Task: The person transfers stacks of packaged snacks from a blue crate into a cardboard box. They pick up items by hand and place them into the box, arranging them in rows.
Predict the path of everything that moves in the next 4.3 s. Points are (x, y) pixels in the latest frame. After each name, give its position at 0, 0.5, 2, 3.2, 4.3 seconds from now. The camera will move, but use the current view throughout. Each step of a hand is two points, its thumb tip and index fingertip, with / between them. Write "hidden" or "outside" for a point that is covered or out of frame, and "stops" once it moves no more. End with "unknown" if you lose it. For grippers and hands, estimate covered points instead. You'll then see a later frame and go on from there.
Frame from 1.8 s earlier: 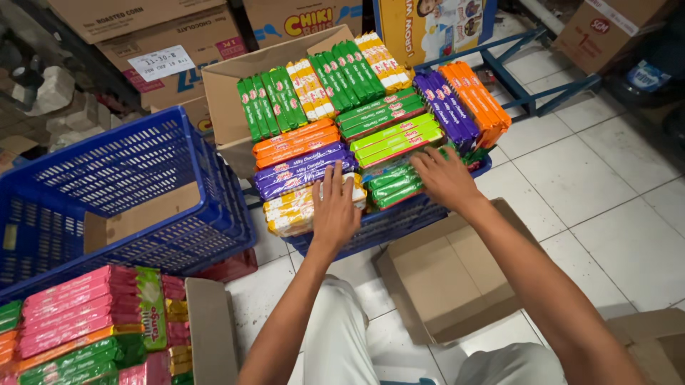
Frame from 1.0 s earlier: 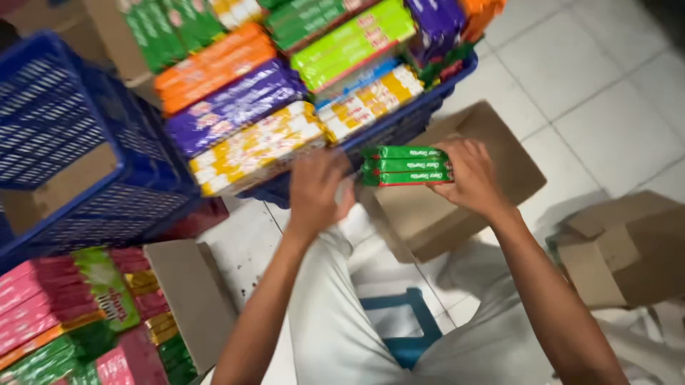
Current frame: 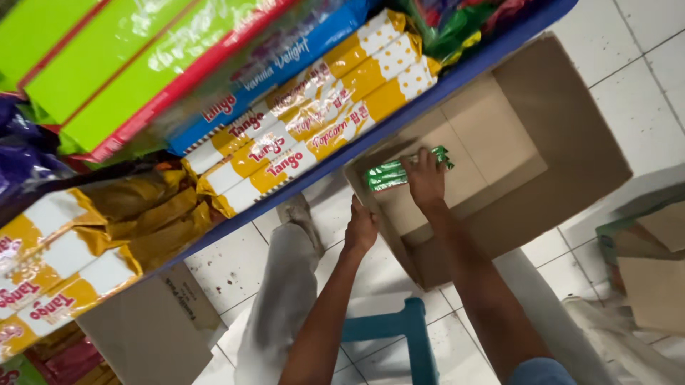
dark green wafer pack stack: (407, 169) (399, 168) (382, 149) stops
yellow and white wafer pack stack: (80, 257) (80, 257) (80, 257) (98, 235) (438, 193)
left hand: (371, 215)/(356, 193) (372, 212)/(361, 195) (371, 215)/(369, 221) outside (349, 251)/(342, 227)
right hand: (412, 168)/(404, 159) (400, 168)/(396, 161) (393, 178)/(415, 150) (157, 244)/(39, 219) (449, 215)/(443, 181)

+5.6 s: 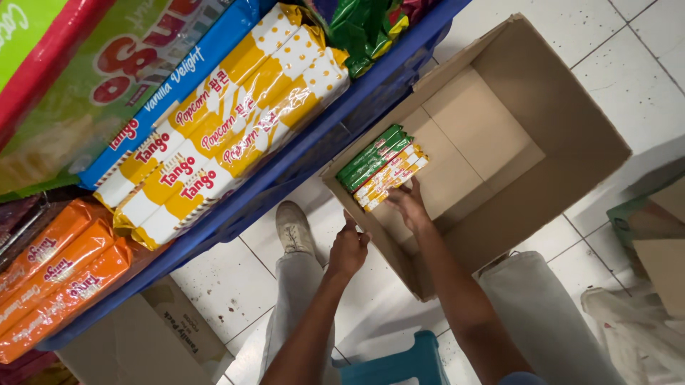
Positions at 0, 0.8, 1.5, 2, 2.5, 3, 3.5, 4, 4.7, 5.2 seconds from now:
purple wafer pack stack: outside outside outside outside outside (308, 301) (438, 209) (412, 195) stops
left hand: (367, 233)/(359, 224) (358, 222)/(340, 202) outside outside outside outside/(68, 380) (371, 246)/(354, 213) (381, 242)/(353, 206) (367, 245)/(344, 212) (157, 291)/(89, 275)
right hand: (387, 189)/(415, 176) (404, 197)/(416, 179) outside (5, 250)/outside outside (354, 320)/(314, 290) (446, 216)/(431, 196) (417, 201)/(410, 180) (406, 204)/(430, 193) (269, 193)/(229, 152)

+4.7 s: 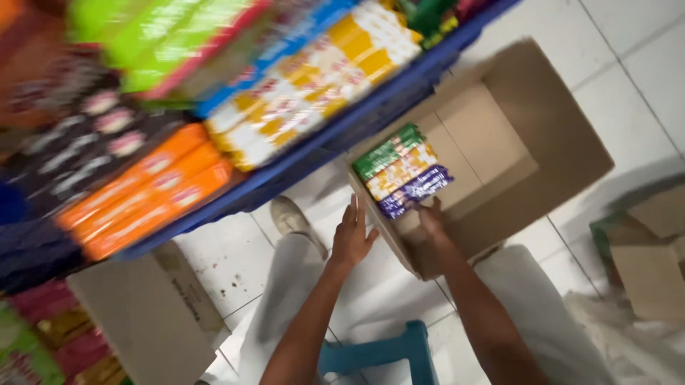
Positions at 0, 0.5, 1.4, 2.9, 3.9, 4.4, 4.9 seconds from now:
lime green wafer pack stack: (171, 37) (171, 37) (250, 11) (430, 217) (425, 206) stops
left hand: (377, 226)/(359, 195) (217, 220)/(176, 191) (206, 203)/(194, 177) (381, 250)/(388, 220) (379, 246)/(392, 220) stops
right hand: (411, 199)/(433, 193) (334, 138)/(325, 92) (241, 30)/outside (430, 217)/(423, 208) (422, 220)/(455, 203) (439, 197)/(464, 174) (437, 192)/(443, 166)

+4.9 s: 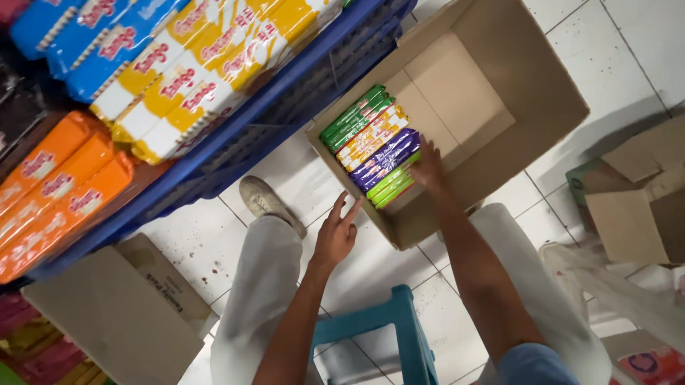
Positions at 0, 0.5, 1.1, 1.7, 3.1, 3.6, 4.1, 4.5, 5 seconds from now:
left hand: (349, 225)/(362, 197) (291, 223)/(283, 190) (253, 175)/(215, 116) (249, 160)/(214, 100) (376, 246)/(379, 216) (367, 243)/(372, 213) (365, 244)/(372, 212) (366, 243)/(372, 212) (361, 195)/(357, 169)
right hand: (411, 163)/(416, 134) (421, 170)/(416, 148) outside outside (409, 201)/(449, 188) (381, 207)/(418, 200) (403, 208)/(407, 210) (395, 234)/(396, 219) (422, 123)/(440, 93)

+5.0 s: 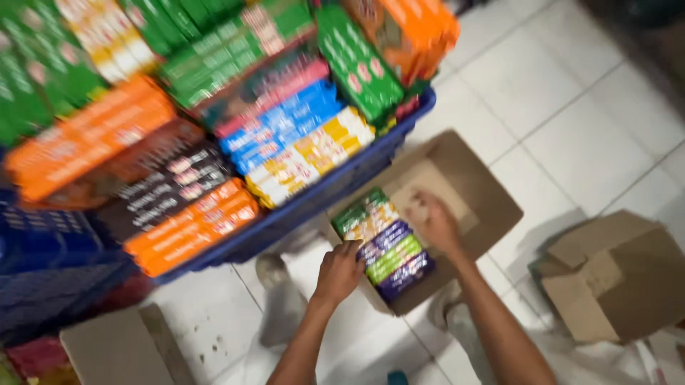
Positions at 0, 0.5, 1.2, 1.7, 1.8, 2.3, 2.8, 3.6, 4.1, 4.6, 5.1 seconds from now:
orange wafer pack stack: (412, 30) (379, 4) (442, 71) (462, 214) (435, 226) (369, 227) (362, 217) stops
dark green wafer pack stack: (241, 53) (241, 53) (241, 53) (241, 53) (241, 53) (241, 53) (241, 53) (241, 53) (241, 53) (265, 90) (269, 93)
left hand: (363, 261)/(361, 243) (327, 236)/(327, 208) (329, 240)/(325, 210) (351, 268)/(344, 251) (358, 290)/(347, 266) (363, 310)/(362, 285) (361, 309)/(359, 285) (352, 282)/(347, 267) (268, 313)/(263, 295) (227, 303)/(190, 269) (230, 298)/(196, 265)
right hand: (405, 210)/(415, 194) (388, 58)/outside (446, 111)/(481, 68) (463, 257)/(481, 222) (444, 265)/(452, 230) (395, 234)/(382, 219) (372, 229)/(395, 205) (391, 218)/(390, 204) (296, 123)/(281, 78) (288, 85)/(272, 54) (315, 101)/(287, 49)

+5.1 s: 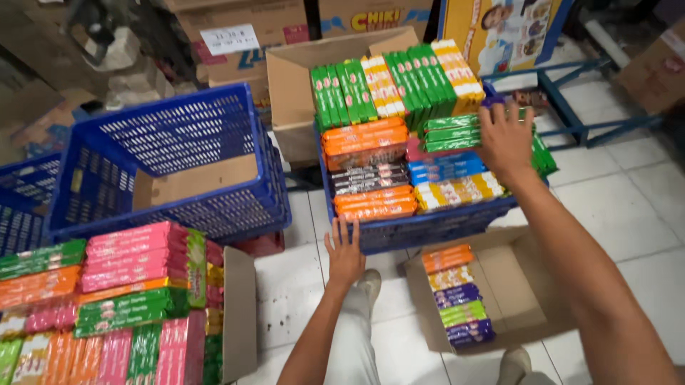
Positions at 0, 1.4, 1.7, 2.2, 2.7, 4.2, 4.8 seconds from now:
dark green wafer pack stack: (466, 132) (454, 279) stops
orange wafer pack stack: (366, 142) (366, 142) (366, 142) (366, 142) (366, 142) (402, 182) (488, 303)
left hand: (360, 254)/(356, 220) (438, 321)/(439, 307) (437, 323)/(439, 309) (435, 323)/(435, 309) (416, 257)/(419, 249) (356, 247)/(349, 232) (436, 319)/(440, 296)
right hand: (479, 146)/(484, 113) (458, 286)/(455, 268) (458, 291)/(490, 278) (456, 285)/(485, 274) (485, 228)/(484, 225) (430, 200)/(424, 165) (505, 316)/(502, 289)

